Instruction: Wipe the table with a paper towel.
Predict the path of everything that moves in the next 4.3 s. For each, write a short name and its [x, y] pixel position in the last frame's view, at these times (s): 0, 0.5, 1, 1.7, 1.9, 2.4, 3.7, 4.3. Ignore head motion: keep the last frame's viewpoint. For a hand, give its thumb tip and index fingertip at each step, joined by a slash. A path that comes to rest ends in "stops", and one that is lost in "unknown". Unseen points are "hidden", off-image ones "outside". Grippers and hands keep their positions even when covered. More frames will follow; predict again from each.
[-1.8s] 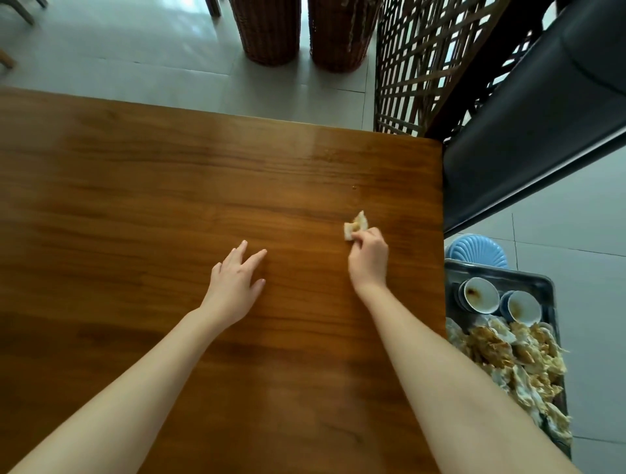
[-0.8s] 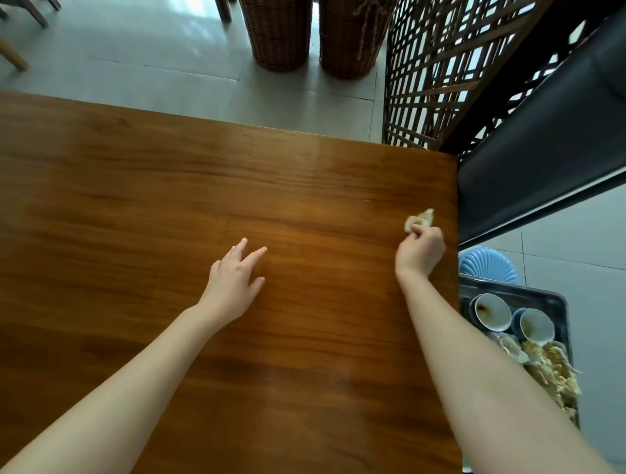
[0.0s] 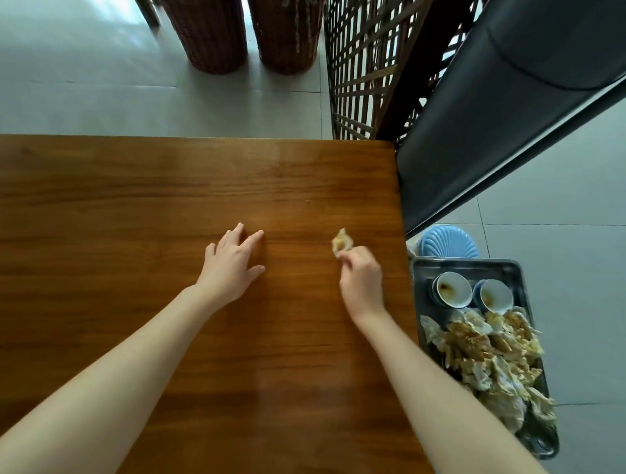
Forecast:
crumpled brown-stained paper towel: [341, 242] [369, 206] [320, 196] [335, 189] [378, 184] [297, 206] [538, 413] [561, 468]
left hand: [262, 263]/[259, 225] [240, 269]/[232, 231] [237, 275]/[226, 232] [255, 274]/[248, 231] [255, 275]/[249, 230] [255, 276]/[249, 232] [468, 386]/[472, 347] [518, 464]/[522, 419]
right hand: [345, 258]/[339, 251] [368, 218]/[365, 212] [329, 207]/[324, 195] [341, 200]/[336, 195] [378, 192]/[376, 187] [306, 218]/[298, 214] [545, 429]/[532, 420] outside/[563, 464]

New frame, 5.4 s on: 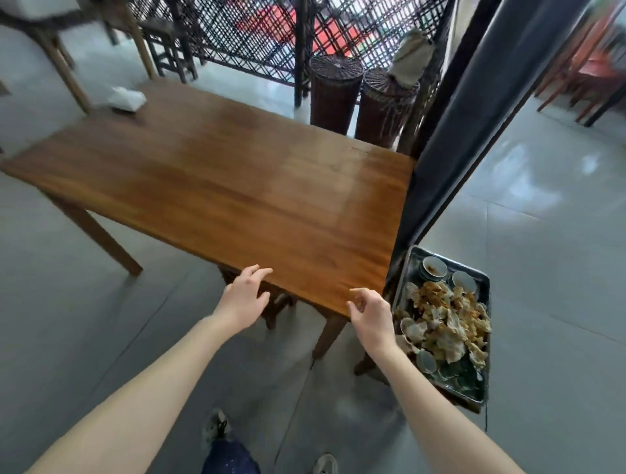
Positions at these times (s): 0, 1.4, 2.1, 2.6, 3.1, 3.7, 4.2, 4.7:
white paper towel sheet: hidden hidden hidden hidden hidden [111, 75] [109, 63] [130, 92]
left hand: [268, 290]/[270, 268] [4, 156]/[8, 144] [37, 105]/[44, 98] [75, 99]/[82, 93] [111, 101]/[114, 92] [118, 106]/[123, 94] [115, 103]/[120, 90] [105, 104]/[111, 88]
right hand: [349, 303]/[351, 291] [111, 148]/[117, 142] [103, 92]/[109, 89] [98, 82]/[105, 81] [111, 88]/[114, 90] [113, 75]/[112, 73] [116, 59]/[116, 55] [135, 90]/[135, 85]

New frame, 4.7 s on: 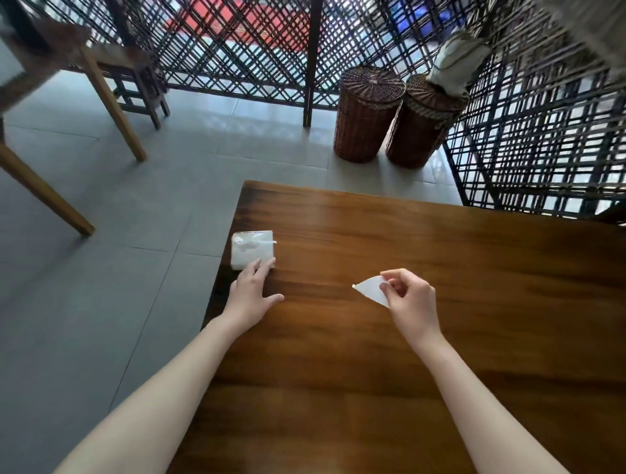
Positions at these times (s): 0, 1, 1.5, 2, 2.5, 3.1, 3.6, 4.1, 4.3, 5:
white paper towel sheet: [374, 289] [391, 348] [370, 350] [334, 269] [313, 227] [301, 214] [341, 268] [351, 343] [415, 347] [491, 417]
left hand: [282, 294]/[270, 257] [339, 362]/[324, 324] [319, 342]/[307, 308] [254, 281]/[242, 254] [232, 226]/[231, 213] [231, 222]/[233, 216] [254, 236]/[255, 226] [314, 314]/[310, 299] [343, 344]/[337, 327] [424, 428]/[414, 403]
right hand: [382, 284]/[379, 275] [397, 364]/[393, 345] [370, 362]/[368, 358] [336, 277]/[333, 276] [313, 229]/[314, 232] [299, 211]/[299, 213] [339, 270]/[339, 273] [351, 347]/[350, 356] [416, 352]/[411, 355] [496, 424]/[488, 420]

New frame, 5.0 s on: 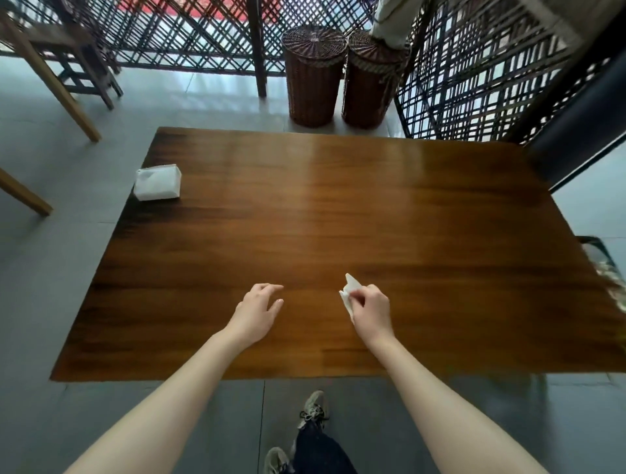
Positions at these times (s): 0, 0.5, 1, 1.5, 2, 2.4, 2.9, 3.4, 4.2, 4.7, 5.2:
white paper towel sheet: [349, 291] [434, 337] [535, 353] [567, 361] [549, 342] [599, 315] [533, 307] [543, 262] [507, 218] [485, 192] [448, 179]
left hand: [282, 297]/[282, 285] [344, 335]/[342, 318] [436, 349]/[425, 329] [481, 336]/[469, 316] [504, 333]/[489, 315] [533, 323]/[514, 307] [517, 306]/[500, 291] [495, 266]/[481, 254] [448, 224]/[437, 206] [436, 212]/[427, 192] [436, 208]/[428, 188]
right hand: [351, 295]/[348, 295] [441, 335]/[436, 333] [544, 351]/[536, 347] [571, 354]/[563, 354] [556, 341]/[545, 335] [607, 315]/[597, 318] [535, 312]/[525, 312] [541, 265]/[537, 264] [508, 216]/[506, 215] [490, 192]/[487, 191] [454, 182]/[449, 182]

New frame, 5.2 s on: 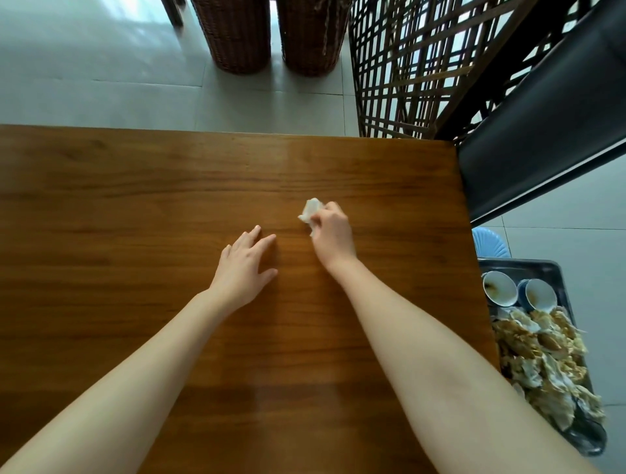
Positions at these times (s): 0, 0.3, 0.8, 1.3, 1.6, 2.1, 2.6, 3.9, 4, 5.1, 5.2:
white paper towel sheet: [311, 211] [429, 211] [357, 192] [379, 185] [387, 180] [353, 173] [431, 150] [374, 158] [406, 155] [353, 161] [322, 168]
left hand: [276, 267]/[272, 229] [291, 262]/[290, 223] [307, 260]/[305, 219] [324, 260]/[321, 216] [327, 256]/[323, 214] [328, 249]/[321, 206] [325, 254]/[323, 205] [322, 252]/[323, 206] [322, 249]/[321, 203] [298, 246]/[293, 197] [301, 247]/[299, 200]
right hand: [317, 217]/[315, 214] [430, 211]/[434, 207] [364, 203]/[360, 196] [381, 191]/[380, 186] [394, 189]/[389, 184] [361, 182]/[356, 173] [430, 155]/[429, 150] [381, 169]/[375, 161] [410, 164]/[406, 156] [356, 169]/[349, 165] [329, 181]/[320, 173]

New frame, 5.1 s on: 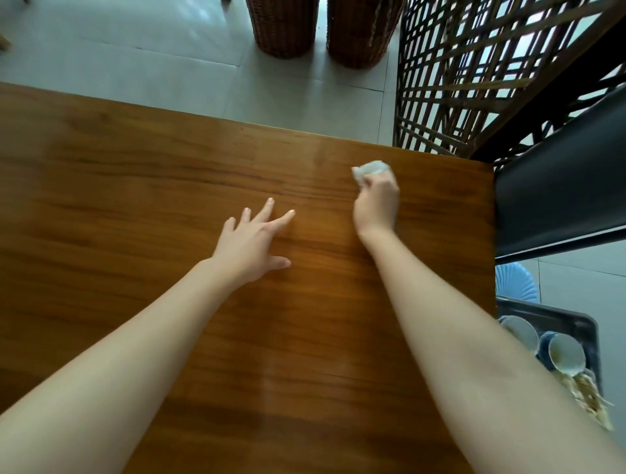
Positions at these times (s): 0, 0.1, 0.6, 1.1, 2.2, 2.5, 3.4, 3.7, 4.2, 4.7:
white paper towel sheet: [369, 172] [333, 176] [423, 172] [387, 180] [346, 166] [331, 200] [359, 175] [399, 179] [440, 185] [441, 199]
left hand: [290, 259]/[294, 204] [294, 260]/[301, 208] [289, 264]/[298, 212] [290, 264]/[300, 211] [288, 263]/[299, 211] [290, 262]/[299, 213] [328, 272]/[330, 221] stops
right hand: [371, 181]/[364, 176] [339, 191]/[331, 180] [425, 183]/[421, 171] [394, 179]/[397, 158] [352, 152]/[350, 153] [336, 191]/[334, 191] [364, 171]/[365, 170] [406, 178]/[401, 177] [446, 181]/[445, 178] [444, 195]/[443, 193]

